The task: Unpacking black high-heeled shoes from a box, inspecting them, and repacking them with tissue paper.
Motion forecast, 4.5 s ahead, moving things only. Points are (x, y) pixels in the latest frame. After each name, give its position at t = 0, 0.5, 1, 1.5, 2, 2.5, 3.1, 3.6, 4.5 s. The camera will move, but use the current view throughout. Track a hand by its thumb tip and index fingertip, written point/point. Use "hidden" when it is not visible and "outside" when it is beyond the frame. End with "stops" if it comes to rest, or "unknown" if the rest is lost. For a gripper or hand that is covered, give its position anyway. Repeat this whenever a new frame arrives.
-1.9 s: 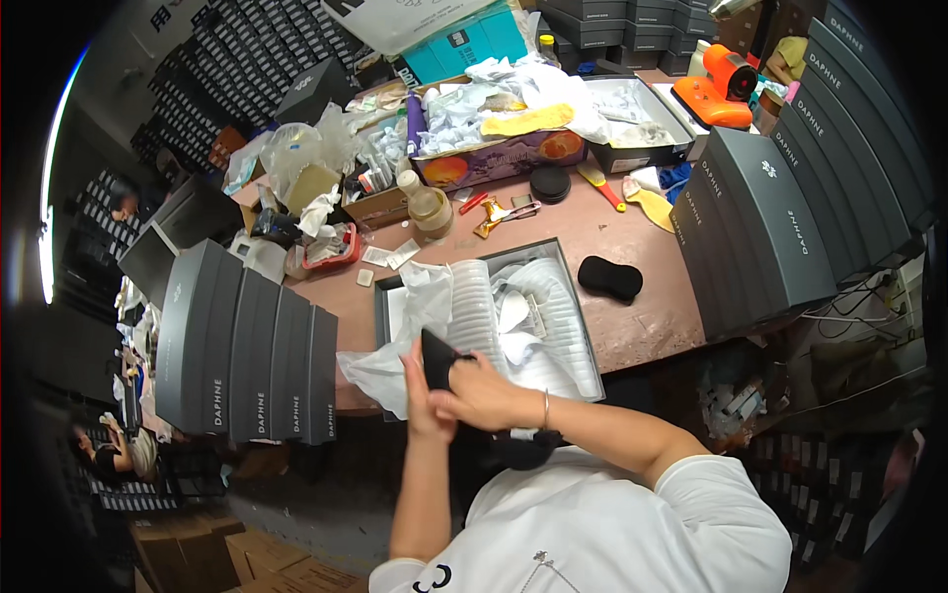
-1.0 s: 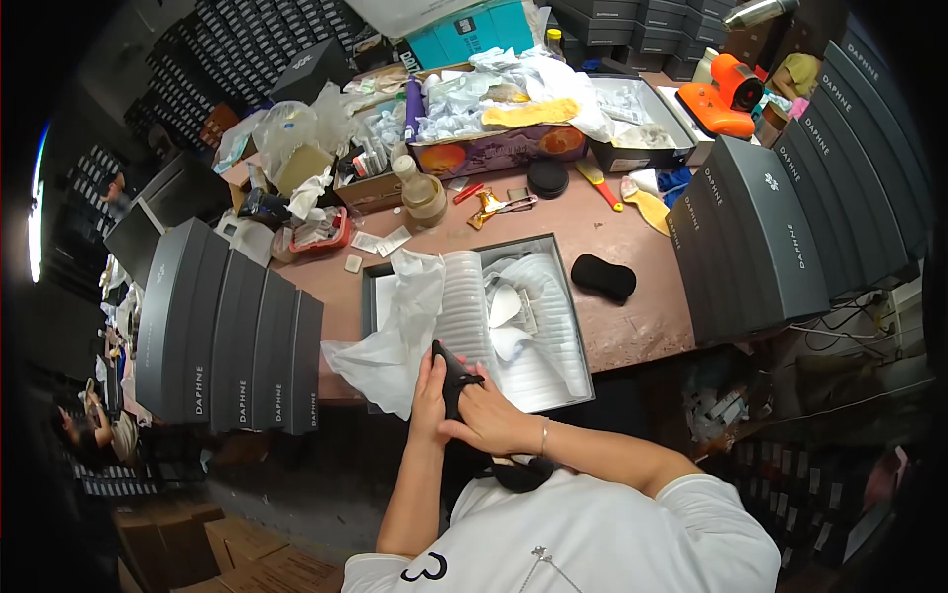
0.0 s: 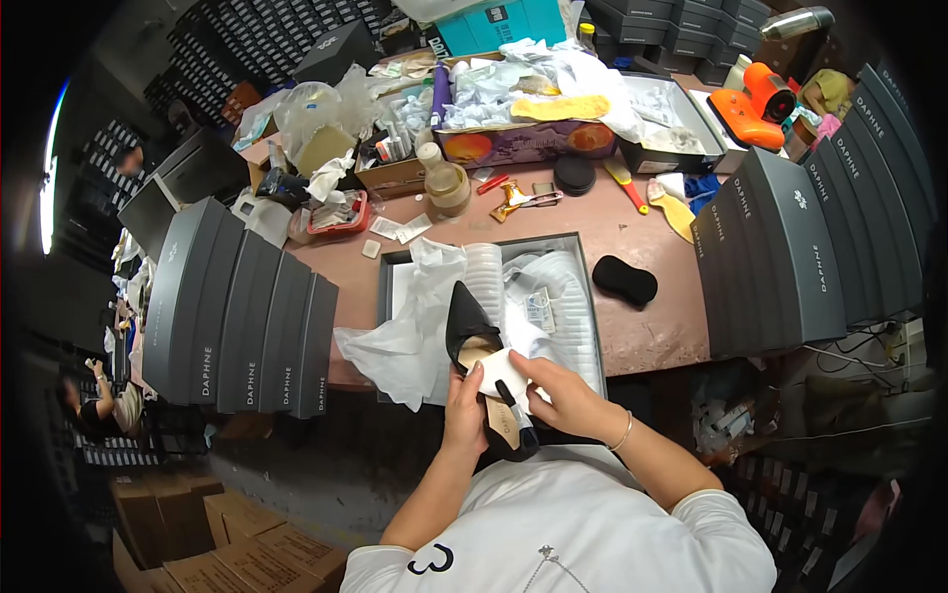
black high-heeled shoe: (487, 374) (479, 398) (493, 399) (471, 390) (460, 374) (495, 400) (422, 373) (450, 390) (438, 357)
white toe insert: (501, 372) (470, 375) (480, 385) (465, 364) (458, 350) (490, 366) hidden hidden hidden
left hand: (475, 363)/(478, 349) (464, 384)/(467, 372) (458, 382)/(480, 366) (444, 369)/(485, 375) (430, 360)/(468, 359) (465, 385)/(511, 379) (422, 370)/(448, 340) (470, 373)/(487, 379) (455, 361)/(457, 331)
right hand: (525, 389)/(508, 359) (498, 383)/(487, 362) (491, 386)/(484, 365) (528, 353)/(504, 310) (500, 383)/(498, 350) (487, 379)/(484, 319) (509, 473)/(489, 409) (479, 462)/(478, 440) (634, 288)/(639, 264)

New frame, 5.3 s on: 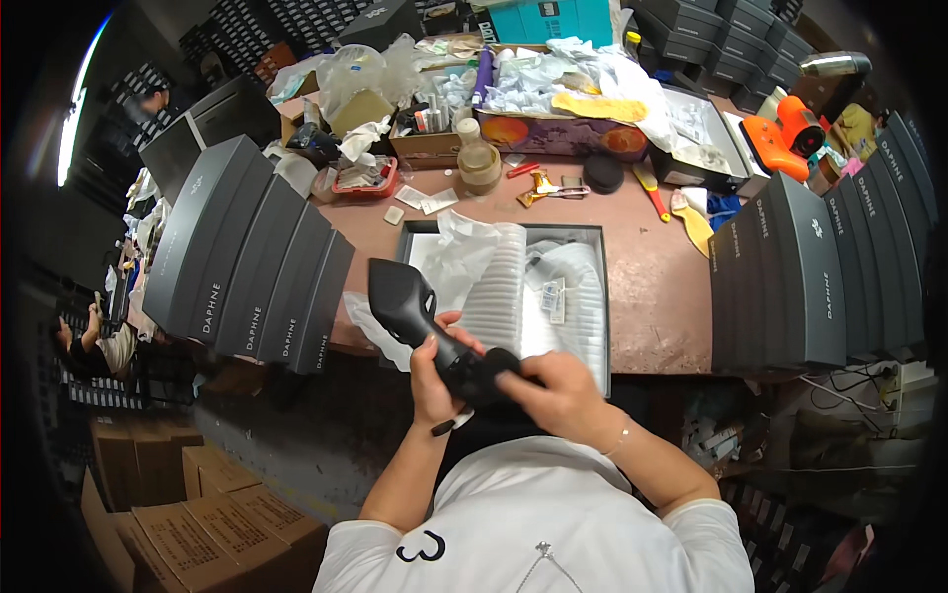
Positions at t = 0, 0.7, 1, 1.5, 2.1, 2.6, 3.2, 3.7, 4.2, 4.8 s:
black high-heeled shoe: (437, 337) (450, 304) (446, 282) (434, 288) stops
black high-heeled shoe: hidden hidden hidden hidden hidden hidden (530, 355) (497, 372) (481, 347) (530, 358)
black polishing sponge: (501, 371) (522, 392) (634, 275) (638, 283) stops
white tissue shoe wrap: (561, 286) (561, 286) (561, 286) (561, 286) (561, 286) (553, 297) (534, 355) (494, 346) (470, 325) (443, 263)
white ribbed foam sheet: (504, 299) (504, 299) (504, 299) (551, 321) (538, 310) (543, 278) stops
left hand: (427, 335)/(457, 314) (447, 344)/(487, 320) (455, 302)/(452, 297) (562, 313)/(540, 302) (552, 348)/(541, 326) (572, 380)/(573, 362) (506, 308)/(529, 308) (465, 310)/(511, 305) (431, 317)/(477, 303) (365, 183)/(386, 182)
right hand: (533, 385)/(510, 371) (554, 411)/(525, 388) (591, 307)/(601, 269) (618, 300)/(616, 297) (545, 308)/(563, 260) (568, 283)/(561, 248) (576, 306)/(573, 283) (521, 315)/(530, 307) (506, 410)/(499, 343) (561, 399)/(530, 344)

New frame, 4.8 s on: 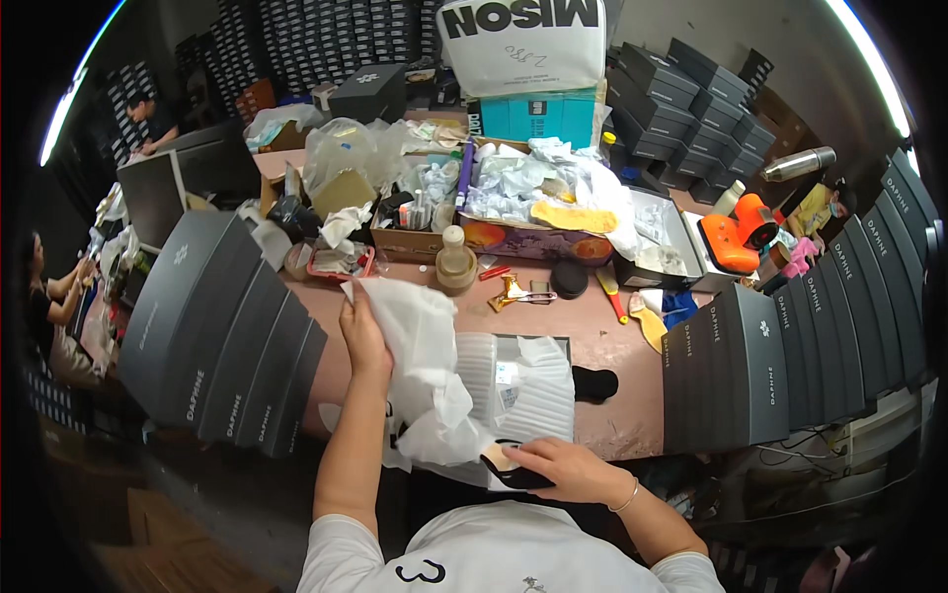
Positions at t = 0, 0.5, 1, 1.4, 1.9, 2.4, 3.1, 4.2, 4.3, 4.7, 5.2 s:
black high-heeled shoe: (507, 460) (631, 381) (420, 435) (431, 442) (447, 430) (443, 436) (451, 448) (457, 450) (458, 451) (446, 435) (434, 437)
white tissue shoe wrap: (422, 368) (512, 338) (491, 341) stops
white toe insert: hidden hidden hidden hidden hidden (446, 419) (455, 426) hidden hidden (515, 392) (516, 389)
left hand: (354, 284)/(372, 283) (513, 415)/(514, 404) (429, 411)/(470, 431) (429, 451)/(432, 417) (446, 449)/(455, 427) (426, 425)/(456, 432) (426, 413)/(469, 435) (431, 415)/(469, 439) (431, 414)/(468, 440) (409, 402)/(455, 424) (422, 362)/(439, 379)
right hand: (534, 492)/(508, 449) (616, 446)/(635, 409) (501, 435)/(469, 410) (423, 421)/(430, 413) (450, 421)/(457, 413) (499, 430)/(507, 426) (463, 424)/(463, 414) (461, 435)/(466, 433) (463, 437)/(468, 433) (487, 421)/(499, 399) (392, 424)/(417, 418)

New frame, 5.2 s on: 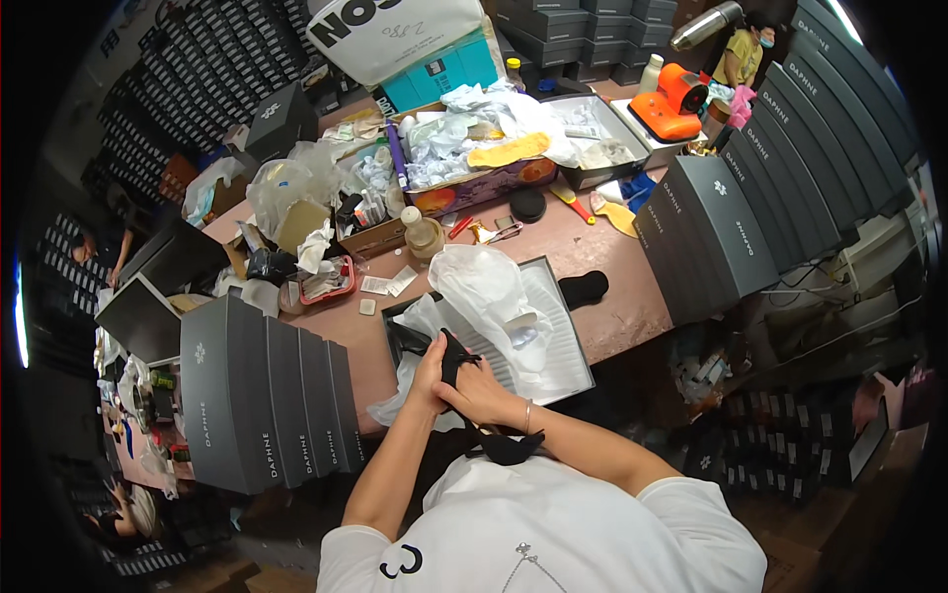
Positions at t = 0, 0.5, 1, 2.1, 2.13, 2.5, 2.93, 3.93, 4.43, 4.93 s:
black high-heeled shoe: (471, 388) (475, 384) (480, 383) (492, 385) (494, 386) (482, 387) (481, 392) (495, 382) (478, 386) (485, 376)
white paper wad: (523, 338) (523, 338) (523, 338) (523, 338) (523, 338) (523, 338) (523, 338) (523, 338) (527, 327) (485, 362)
white toe insert: (520, 320) (520, 320) (520, 320) (479, 376) (478, 376) (474, 376) (470, 377) (490, 368) (475, 365) (478, 354)
left hand: (434, 332)/(454, 339) (449, 335)/(462, 335) (456, 334)/(470, 332) (488, 382)/(482, 367) (492, 384)/(482, 366) (486, 379)/(475, 361) (478, 379)/(486, 377) (471, 362)/(493, 369) (465, 375)/(482, 382) (472, 367)/(483, 370)
right hand: (433, 393)/(451, 379) (447, 402)/(459, 376) (465, 397)/(470, 391) (490, 377)/(497, 376) (484, 375)/(494, 374) (447, 349)/(471, 359) (480, 392)/(480, 368) (502, 370)/(501, 355) (526, 347)/(522, 327) (494, 379)/(496, 364)

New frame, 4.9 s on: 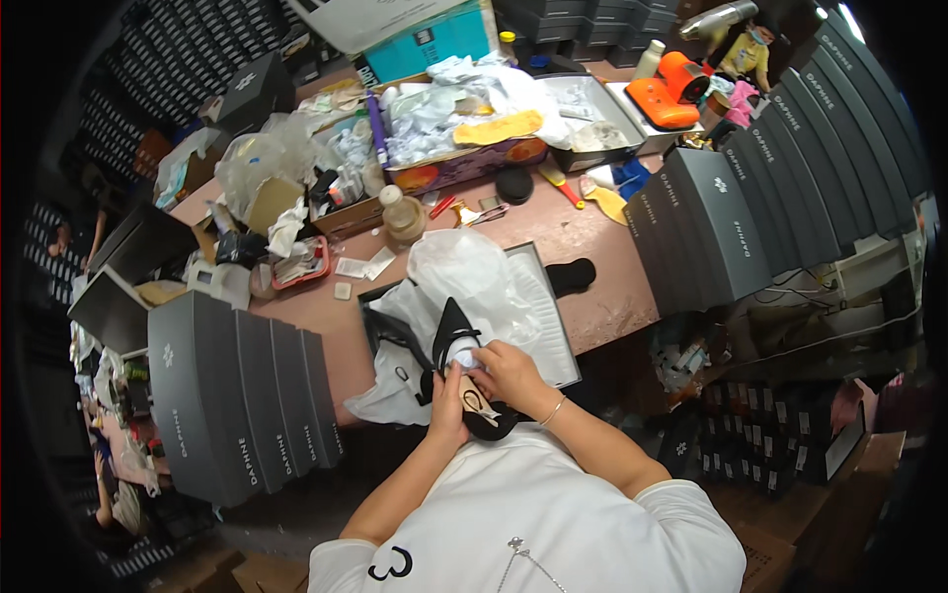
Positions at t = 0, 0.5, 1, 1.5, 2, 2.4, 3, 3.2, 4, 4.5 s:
black high-heeled shoe: (404, 341) (404, 341) (404, 341) (405, 350) (397, 376) (436, 381) (464, 385) (459, 389) (431, 378) (415, 357)
black high-heeled shoe: (467, 371) (463, 383) (516, 340) (522, 325) (558, 307) (495, 369) (506, 373) (501, 375) (518, 327) (518, 327)
black polishing sponge: (570, 276) (570, 276) (570, 276) (570, 276) (570, 276) (570, 276) (570, 276) (570, 276) (568, 270) (523, 294)
white toe insert: (459, 347) (452, 355) (514, 318) (523, 320) hidden hidden hidden hidden (514, 310) (514, 310)
left hand: (453, 362)/(464, 363) (445, 368)/(472, 375) (442, 356)/(429, 346) (422, 359)/(417, 362) (407, 385)/(422, 369) (446, 396)/(457, 370) (444, 384)/(468, 372) (439, 384)/(466, 374) (426, 387)/(428, 366) (412, 355)/(416, 347)
right hand: (476, 374)/(478, 359) (463, 372)/(466, 356) (518, 325)/(511, 288) (521, 371)/(522, 339) (568, 353)/(555, 317) (518, 386)/(493, 359) (525, 375)/(498, 356) (519, 373)/(494, 355) (557, 297)/(552, 278) (543, 318)/(533, 287)

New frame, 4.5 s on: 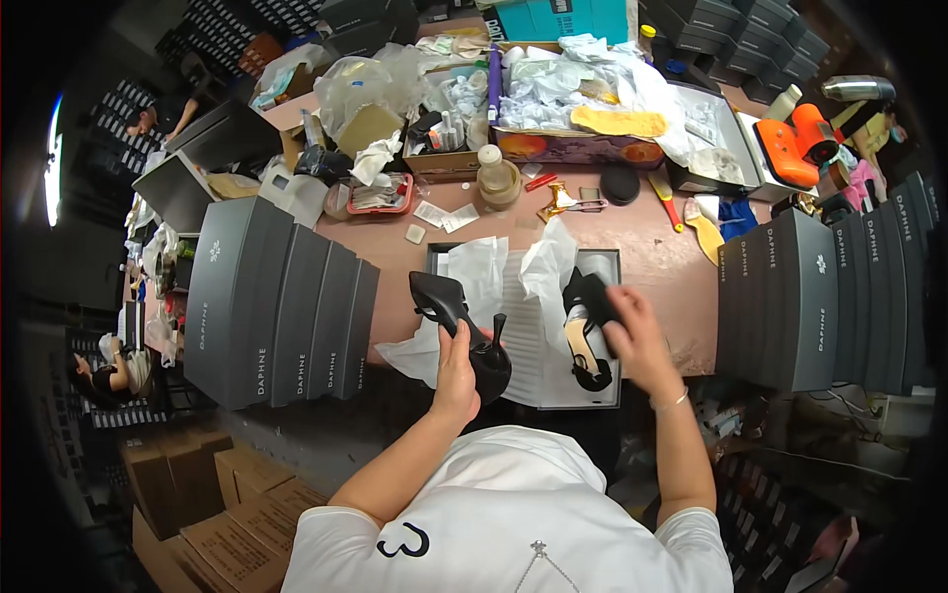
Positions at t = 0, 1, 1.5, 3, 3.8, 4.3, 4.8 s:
black high-heeled shoe: (462, 329) (427, 338) (438, 349) (461, 353) stops
black polishing sponge: (597, 299) (525, 390) (536, 354) (513, 409) stops
left hand: (463, 321)/(470, 314) (419, 317)/(440, 312) (436, 326)/(449, 320) (483, 360)/(482, 344) stops
right hand: (607, 332)/(608, 297) (538, 403)/(521, 385) (548, 371)/(544, 340) (499, 406)/(510, 380) (501, 413)/(514, 389) stops

